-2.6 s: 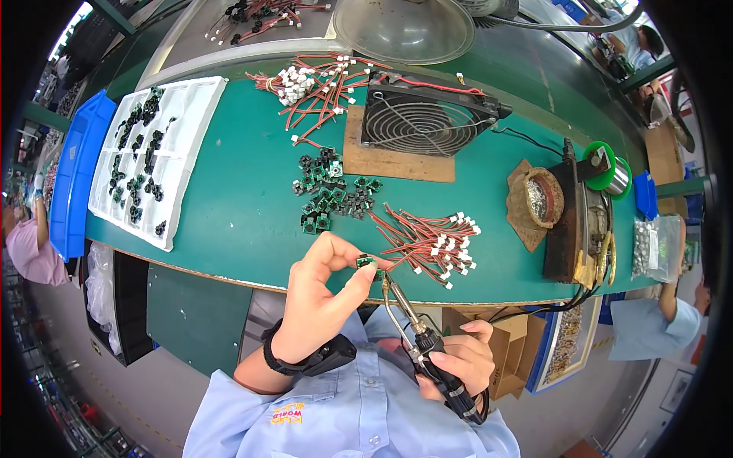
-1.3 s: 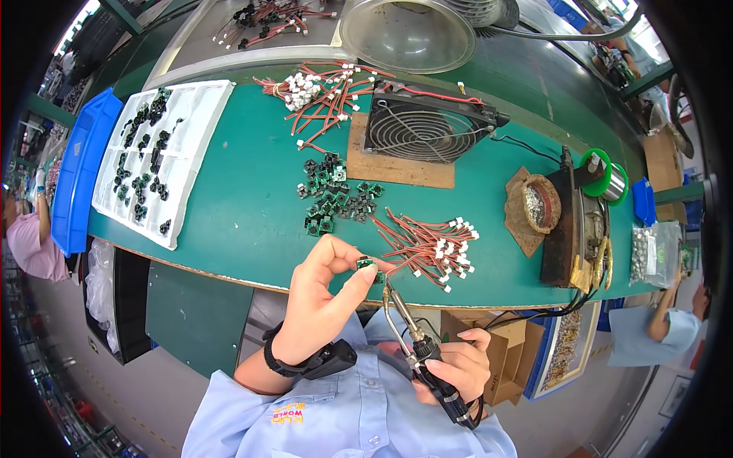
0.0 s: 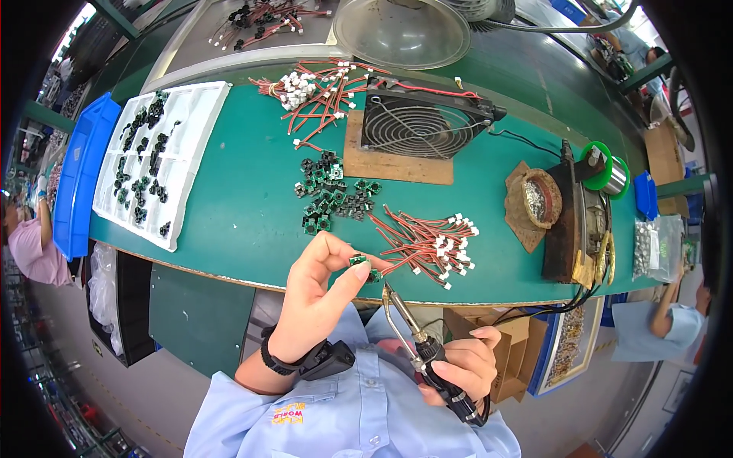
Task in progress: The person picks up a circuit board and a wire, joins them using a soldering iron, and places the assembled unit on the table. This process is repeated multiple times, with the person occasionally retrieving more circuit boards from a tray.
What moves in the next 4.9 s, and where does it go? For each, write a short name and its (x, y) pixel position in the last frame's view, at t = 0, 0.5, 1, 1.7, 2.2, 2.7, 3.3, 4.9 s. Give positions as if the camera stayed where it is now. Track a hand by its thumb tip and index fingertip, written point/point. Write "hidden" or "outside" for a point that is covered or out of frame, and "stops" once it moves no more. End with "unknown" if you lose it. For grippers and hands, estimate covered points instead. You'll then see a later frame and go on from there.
black soldering iron: (434, 357) (432, 355) (524, 279) (442, 236) (466, 256) (434, 284) (459, 279) (439, 281)
small green circuit board: (365, 267) (366, 269) (357, 277) (362, 314) (378, 312) (385, 329) (385, 317) (383, 322)
red and black wire with white plug: hidden hidden (402, 274) hidden hidden hidden hidden (386, 348)
left hand: (363, 267)/(353, 261) (367, 270)/(354, 264) (360, 284)/(347, 276) (356, 322)/(363, 310) (375, 321)/(384, 311) (384, 337)/(395, 325) (384, 331)/(390, 313) (372, 319)/(396, 304)
right hand: (415, 380)/(429, 364) (414, 377)/(428, 361) (514, 275)/(528, 265) (424, 269)/(424, 251) (427, 290)/(434, 276) (410, 329)/(413, 316) (412, 321)/(441, 308) (397, 333)/(423, 310)

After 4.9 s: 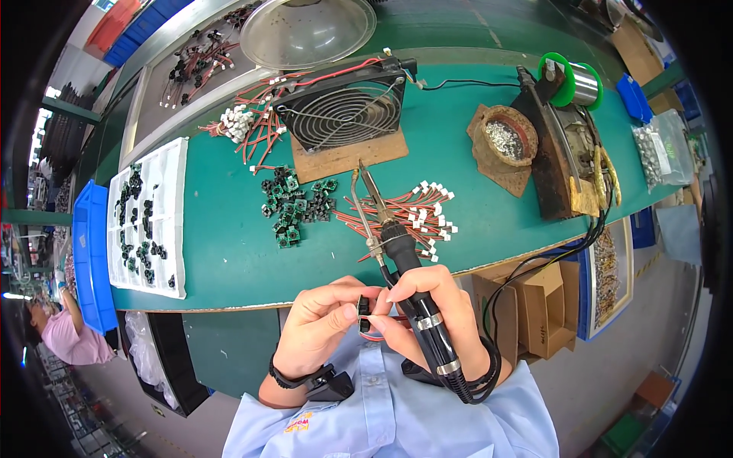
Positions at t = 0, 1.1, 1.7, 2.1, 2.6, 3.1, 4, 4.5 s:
black soldering iron: (404, 259) hidden (402, 254) (404, 252) (403, 253) (403, 253) (417, 249) (475, 279)
small green circuit board: (364, 314) (363, 314) (363, 313) (364, 313) (365, 313) (364, 314) (372, 317) (352, 282)
red and black wire with white plug: (373, 339) (373, 338) (373, 337) (374, 337) (375, 337) (375, 338) (391, 329) (373, 275)
red and black wire with white plug: (388, 317) hidden (391, 315) (394, 314) (394, 315) (394, 315) (400, 309) (379, 259)
left hand: (351, 312)/(374, 292) (355, 311)/(370, 292) (355, 310)/(370, 293) (353, 313)/(371, 290) (354, 312)/(371, 290) (352, 313)/(370, 292) (359, 316)/(365, 299) (351, 284)/(340, 277)

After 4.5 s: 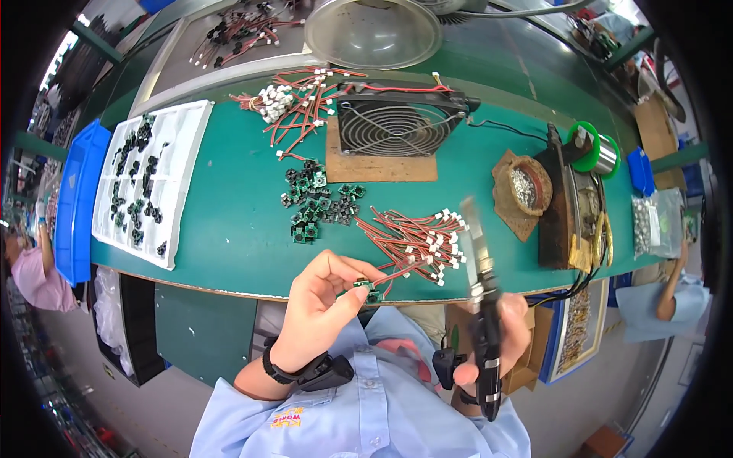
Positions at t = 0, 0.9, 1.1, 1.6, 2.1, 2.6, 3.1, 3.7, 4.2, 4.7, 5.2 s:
black soldering iron: (486, 307) (427, 343) (427, 343) (429, 344) (426, 343) (425, 346) (427, 347) (529, 262) (516, 263) (420, 257) (446, 283)
small green circuit board: (366, 291) (359, 277) (359, 277) (362, 277) (360, 275) (359, 274) (360, 275) (352, 300) (306, 272) (214, 234) (214, 234)
red and black wire with white plug: (388, 287) hidden hidden hidden hidden hidden hidden (397, 298) (347, 254) (231, 211) (231, 211)
red and black wire with white plug: (396, 274) (386, 258) (386, 258) (388, 259) (388, 259) (386, 258) (387, 258) (399, 288) (342, 244) (222, 206) (222, 206)
left hand: (365, 292)/(356, 284) (361, 282)/(348, 274) (361, 283)/(349, 275) (361, 284)/(353, 275) (362, 282)/(352, 273) (362, 278)/(349, 276) (359, 281)/(349, 274) (345, 291)/(341, 285) (288, 267)/(289, 259) (199, 239)/(191, 229) (364, 305)/(369, 286)
right hand: (441, 353)/(489, 310) (413, 373)/(433, 345) (414, 373)/(432, 346) (414, 370)/(430, 349) (413, 369)/(427, 349) (413, 370)/(427, 351) (416, 374)/(431, 351) (514, 261)/(536, 243) (489, 281)/(513, 262) (407, 280)/(407, 275) (411, 307)/(426, 307)

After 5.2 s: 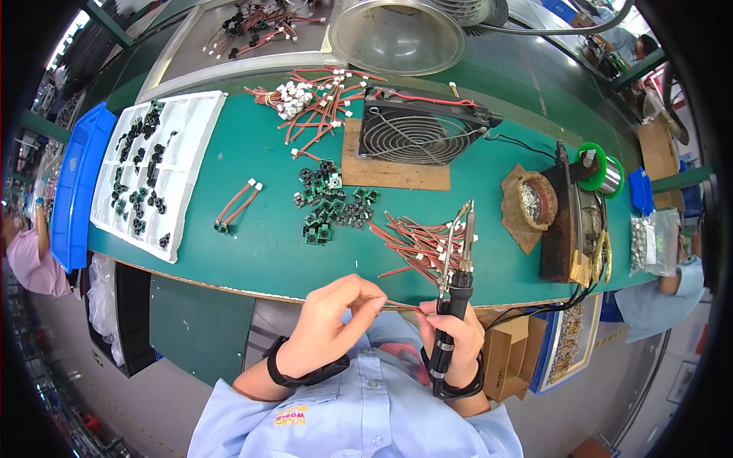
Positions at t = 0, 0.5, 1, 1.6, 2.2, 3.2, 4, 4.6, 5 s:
black soldering iron: (457, 292) (467, 275) (462, 274) (459, 281) (469, 287) (441, 275) (433, 281) stops
small green circuit board: hidden hidden hidden (343, 291) (399, 333) (385, 330) stops
red and black wire with white plug: (405, 306) (436, 298) (431, 298) (434, 309) (439, 333) (416, 338) stops
bunch of small green circuit boards: (334, 219) (334, 219) (372, 246) (374, 238) stops
left hand: (375, 309)/(382, 291) (328, 245)/(321, 214) (360, 290)/(364, 258) (349, 314)/(359, 290) (390, 339)/(402, 323) (371, 318)/(384, 313) stops
right hand: (420, 313)/(437, 315) (423, 302)/(445, 298) (425, 299)/(446, 294) (423, 312)/(447, 302) (423, 335)/(458, 312) (398, 335)/(435, 305) (390, 343)/(426, 312) stops

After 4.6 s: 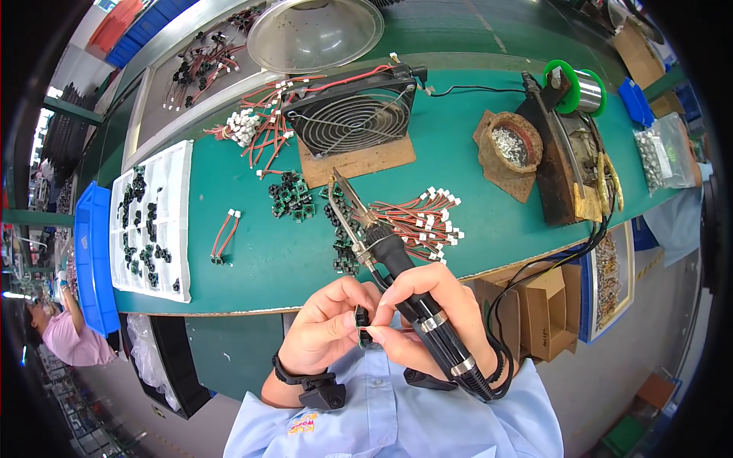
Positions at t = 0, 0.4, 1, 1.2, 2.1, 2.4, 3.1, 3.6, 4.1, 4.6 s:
black soldering iron: (396, 261) (395, 259) (405, 255) (422, 245) (491, 244) (437, 320) (429, 325) (428, 324) (426, 328) (426, 331)
small green circuit board: (363, 325) (363, 326) (370, 328) (374, 322) (350, 278) (343, 264) (344, 266) stops
red and black wire with white plug: (395, 330) (396, 329) (409, 321) (410, 310) (378, 254) (365, 235) stops
left hand: (348, 315)/(363, 309) (347, 318)/(363, 308) (356, 326)/(362, 309) (362, 323)/(361, 306) (340, 280)/(333, 274) (337, 264)/(325, 262) (344, 269)/(330, 267) stops
right hand: (372, 335)/(391, 294) (372, 333)/(392, 292) (383, 329)/(400, 284) (387, 318)/(407, 277) (475, 311)/(510, 230) (427, 353)/(444, 317) (425, 349)/(426, 330) (424, 352)/(429, 327) (421, 354)/(427, 330) (422, 356)/(425, 335)

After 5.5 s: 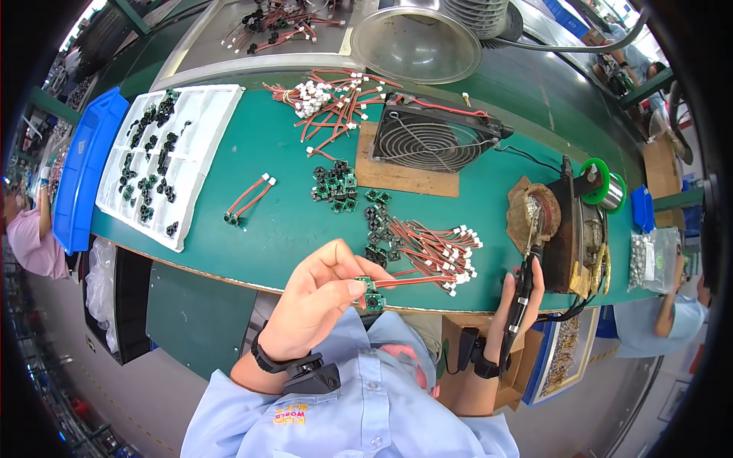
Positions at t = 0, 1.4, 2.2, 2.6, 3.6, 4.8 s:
black soldering iron: (526, 281) (487, 272) (464, 279) (458, 281) (429, 287) (427, 285)
small green circuit board: (369, 293) (341, 283) (394, 311) (396, 315) (368, 321) (371, 321)
red and black wire with white plug: (412, 281) (375, 253) (418, 304) (421, 304) (384, 317) (384, 321)
red and black wire with white plug: hidden (448, 280) (429, 319) (432, 329) (406, 344) (407, 343)
left hand: (361, 284)/(350, 277) (334, 282)/(326, 271) (385, 319)/(396, 297) (390, 318)/(394, 292) (364, 314)/(365, 300) (364, 317)/(375, 303)
right hand: (515, 282)/(538, 262) (446, 291)/(470, 284) (418, 319)/(453, 301) (416, 326)/(452, 302) (384, 346)/(424, 312) (387, 346)/(426, 312)

